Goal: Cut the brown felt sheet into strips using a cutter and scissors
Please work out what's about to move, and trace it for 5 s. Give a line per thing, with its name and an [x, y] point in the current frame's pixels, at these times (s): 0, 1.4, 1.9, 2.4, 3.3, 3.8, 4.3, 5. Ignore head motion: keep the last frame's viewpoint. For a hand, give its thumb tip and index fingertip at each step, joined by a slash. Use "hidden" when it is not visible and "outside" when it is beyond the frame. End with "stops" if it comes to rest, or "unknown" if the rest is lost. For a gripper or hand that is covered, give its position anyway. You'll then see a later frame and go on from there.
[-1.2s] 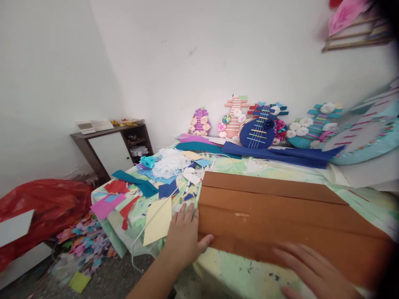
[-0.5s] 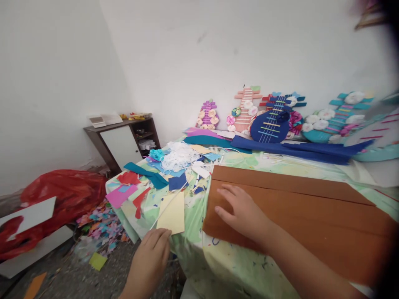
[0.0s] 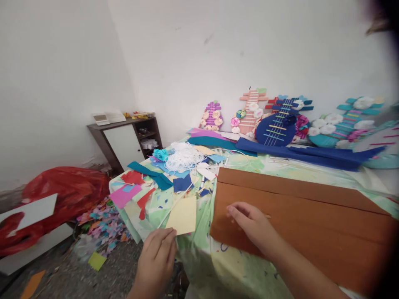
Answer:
brown felt sheet: [299, 218] [299, 218] [299, 218] [302, 221] [306, 225] [303, 224] [300, 225] [300, 225]
pale yellow rectangular card: [183, 215] [223, 213] [224, 213] [234, 216] [242, 218] [235, 219] [237, 222] [229, 214]
left hand: [172, 241]/[179, 234] [211, 257]/[215, 240] [212, 255]/[215, 239] [216, 204]/[213, 208] [220, 198]/[217, 196] [216, 197]/[213, 197] [215, 232]/[217, 218] [222, 245]/[217, 214]
right hand: [229, 207]/[225, 215] [219, 223]/[217, 206] [221, 222]/[218, 205] [232, 226]/[228, 210] [239, 229]/[234, 213] [226, 226]/[223, 207] [234, 248]/[236, 207] [223, 235]/[228, 200]

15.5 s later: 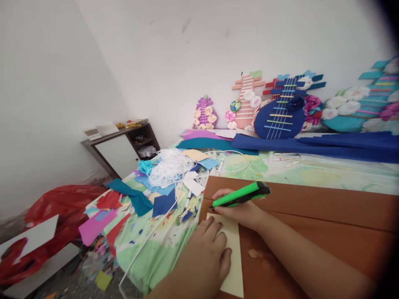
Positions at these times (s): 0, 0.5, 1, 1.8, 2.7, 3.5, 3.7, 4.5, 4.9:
green and black utility cutter: [240, 196] [235, 199] [238, 199] [245, 195] [247, 192] [248, 191] [250, 189] [251, 187] [253, 191]
left hand: [226, 248]/[229, 242] [229, 249]/[230, 240] [231, 249]/[234, 231] [229, 249]/[229, 230] [228, 245]/[227, 229] [228, 248]/[229, 226] [233, 254]/[232, 230] [241, 253]/[233, 228] [239, 252]/[232, 230]
right hand: [216, 209]/[214, 199] [214, 212]/[210, 207] [218, 211]/[214, 205] [225, 213]/[218, 205] [230, 211]/[226, 204] [234, 214]/[229, 206] [235, 211]/[230, 204] [239, 211]/[233, 205] [238, 217]/[234, 206]

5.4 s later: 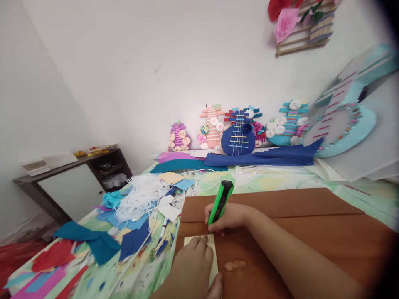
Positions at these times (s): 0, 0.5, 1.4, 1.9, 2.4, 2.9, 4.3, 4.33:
brown felt sheet: [271, 243] [271, 243] [271, 243] [271, 243] [286, 279] [290, 282] [280, 255] [280, 255]
pale yellow rectangular card: [201, 266] [201, 266] [201, 266] [201, 266] [201, 276] [202, 277] [205, 270] [205, 270]
green and black utility cutter: [220, 203] [223, 200] [228, 201] [220, 199] [299, 230] [291, 225] [230, 210] [228, 211]
right hand: [210, 232]/[208, 224] [211, 227]/[210, 220] [209, 216]/[221, 220] [207, 213]/[218, 215] [280, 227]/[291, 245] [276, 233]/[285, 238] [213, 219]/[222, 225] [213, 220]/[221, 225]

